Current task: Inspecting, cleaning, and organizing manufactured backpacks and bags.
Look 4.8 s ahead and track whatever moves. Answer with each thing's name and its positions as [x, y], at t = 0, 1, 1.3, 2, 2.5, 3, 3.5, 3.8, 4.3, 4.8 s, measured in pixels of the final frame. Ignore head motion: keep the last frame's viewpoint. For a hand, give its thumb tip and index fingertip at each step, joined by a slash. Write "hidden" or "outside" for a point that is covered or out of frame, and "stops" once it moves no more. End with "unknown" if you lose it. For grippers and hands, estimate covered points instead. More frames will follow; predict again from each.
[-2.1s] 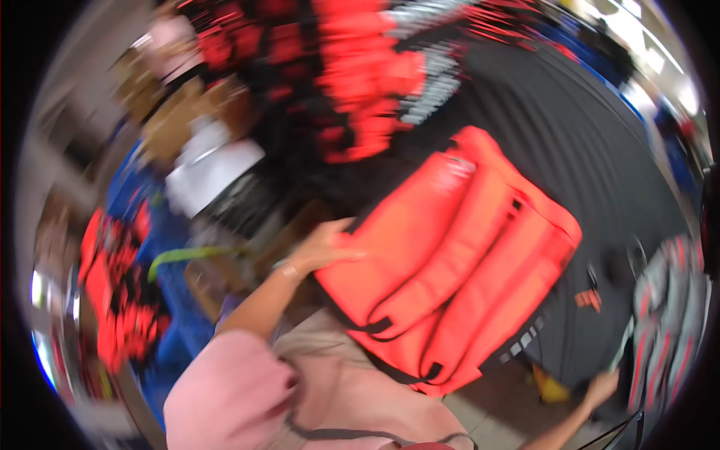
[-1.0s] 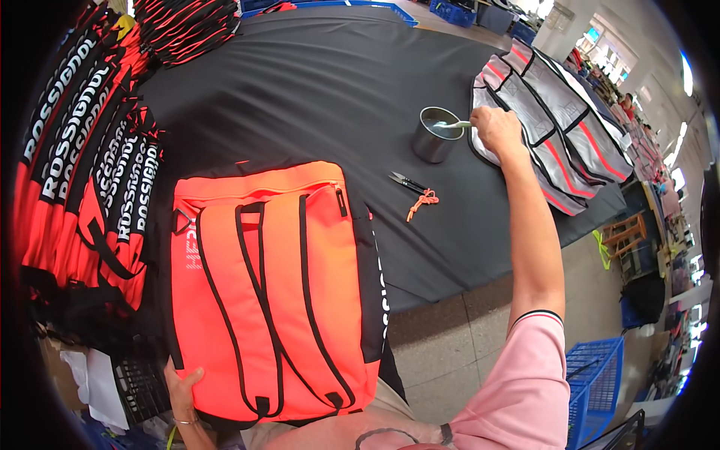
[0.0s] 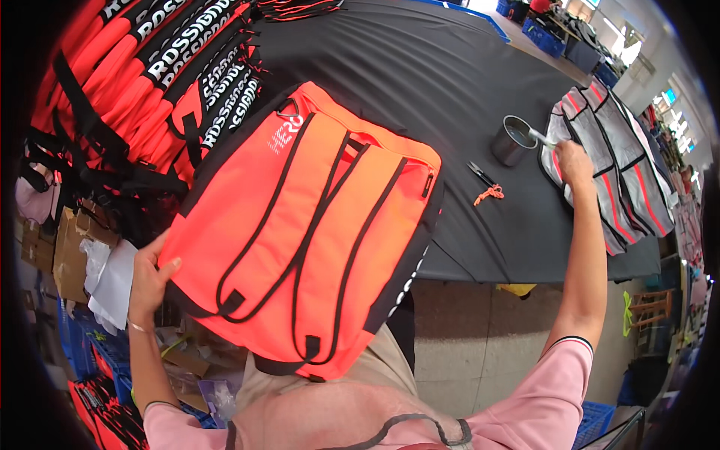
green and pink toothbrush: [544, 141] [412, 182] [379, 179] [389, 179] [399, 188] [400, 189] [401, 187] [402, 189] [351, 155] [349, 160]
left hand: [178, 263]/[178, 231] [364, 246]/[363, 208] [367, 243]/[367, 206] [368, 244]/[367, 208] [367, 238]/[366, 204] [365, 174]/[361, 188] [346, 174]/[346, 181] [330, 164]/[343, 140] [310, 194]/[311, 169] [312, 195]/[315, 170]
right hand: [557, 149]/[559, 150] [445, 203]/[442, 191] [413, 194]/[408, 188] [423, 190]/[427, 190] [429, 202]/[429, 202] [424, 205]/[426, 205] [424, 206]/[425, 204] [425, 209]/[426, 206] [385, 173]/[383, 165] [379, 177]/[376, 174]

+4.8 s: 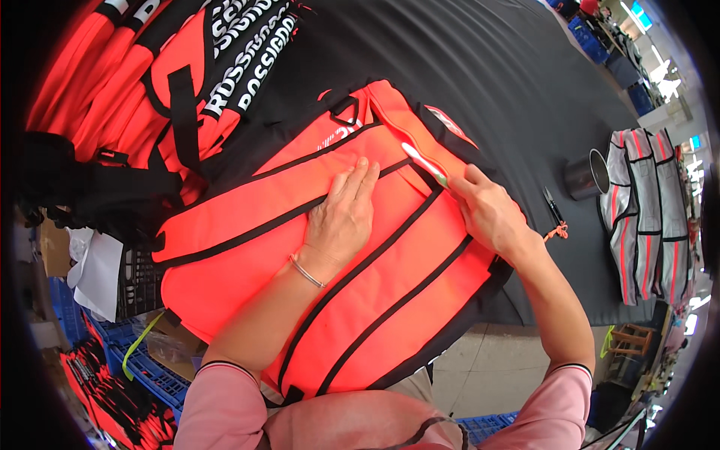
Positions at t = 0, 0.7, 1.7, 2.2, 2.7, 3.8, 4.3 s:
neon orange backpack: [338, 245] [344, 246] [359, 245] [368, 250] [372, 259] [368, 256] [370, 248]
green and pink toothbrush: [430, 168] [434, 168] [467, 202] [512, 246] [587, 245] stops
left hand: [363, 197]/[373, 164] [360, 194]/[372, 161] [361, 191]/[371, 160] [358, 187]/[368, 159] [351, 354]/[345, 290] [423, 76]/[443, 73] [401, 152]/[436, 151]
right hand: [455, 191]/[450, 184] [468, 191]/[463, 186] [504, 233]/[502, 225] [541, 275]/[538, 268] [588, 262]/[596, 251] [452, 272]/[439, 249] [499, 221]/[490, 209]

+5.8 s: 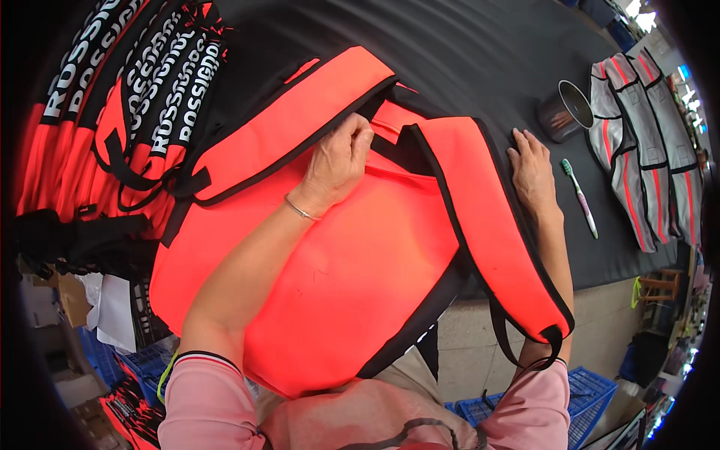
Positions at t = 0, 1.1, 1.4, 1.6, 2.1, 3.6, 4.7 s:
neon orange backpack: [326, 231] [319, 235] [321, 236] [320, 238] [321, 237] [325, 221] [307, 261]
thread snips with orange cord: hidden [439, 118] [419, 127] [416, 133] [406, 139] [456, 102] [484, 169]
left hand: [375, 139]/[371, 134] [390, 142]/[384, 142] [387, 143]/[383, 143] [388, 143]/[382, 142] [387, 142]/[381, 141] [361, 118]/[359, 73] [327, 311]/[335, 275]
right hand: [517, 150]/[516, 129] [443, 135]/[435, 119] [430, 140]/[421, 118] [423, 140]/[424, 118] [415, 142]/[418, 132] [441, 116]/[453, 100] [458, 197]/[473, 157]

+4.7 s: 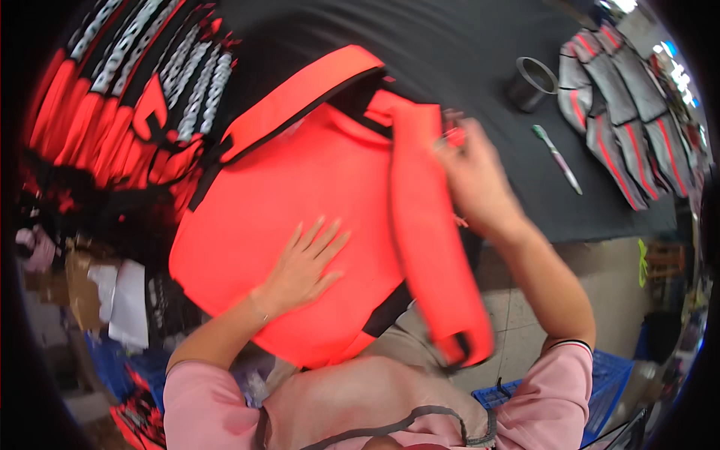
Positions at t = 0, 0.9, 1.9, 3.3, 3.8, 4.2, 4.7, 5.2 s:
neon orange backpack: [315, 219] [340, 206] [317, 212] [343, 209] [346, 195] [335, 160] [352, 112] [373, 102]
thread snips with orange cord: [452, 127] [566, 175] [581, 187] stops
left hand: [334, 272]/[340, 235] [256, 104]/[263, 96] [186, 108]/[179, 99] [123, 76]/[168, 64] [231, 267]/[229, 229] [214, 180]/[225, 156] [245, 148]/[256, 146] [251, 152]/[260, 149]
right hand: [430, 144]/[442, 119] [563, 159]/[575, 156] [535, 206]/[514, 221] [623, 99]/[603, 109] [464, 195]/[475, 174] [466, 138]/[479, 114] [396, 60]/[394, 46] [296, 262]/[272, 234]

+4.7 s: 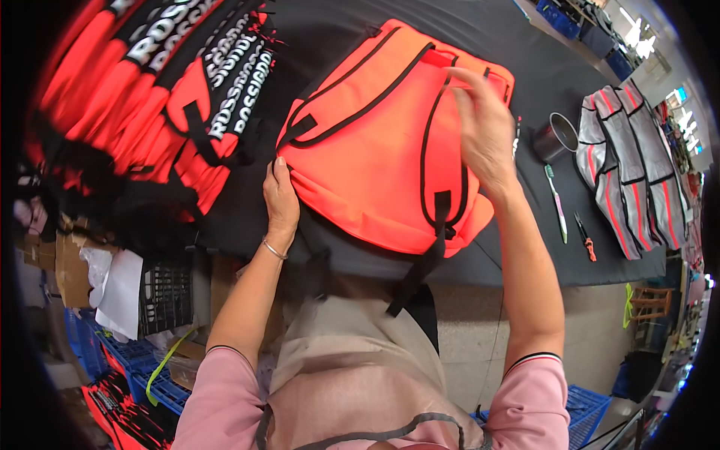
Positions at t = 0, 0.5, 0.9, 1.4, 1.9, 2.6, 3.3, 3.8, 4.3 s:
neon orange backpack: [394, 141] [412, 134] [421, 129] [420, 136] [424, 144] outside hidden hidden hidden
left hand: [280, 158]/[288, 156] [285, 163]/[291, 159] [295, 151]/[289, 112] [319, 182]/[307, 145] [326, 171]/[327, 173] unknown
right hand: [456, 105]/[453, 89] [331, 286]/[305, 254] [380, 115]/[384, 94] [424, 168]/[431, 146] [493, 192]/[531, 185] [527, 61]/[540, 69] unknown

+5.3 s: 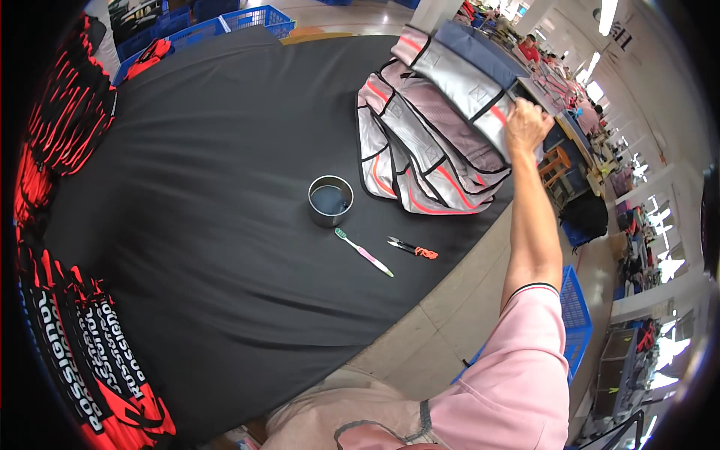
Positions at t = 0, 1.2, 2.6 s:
gray and white bag with black trim: [467, 90] [157, 262] [237, 395]
left hand: [202, 405]/[204, 400] [202, 343]/[184, 320] [308, 411]/[309, 405]
right hand: [512, 103]/[517, 106] [335, 261]/[322, 249] [388, 255]/[388, 248]

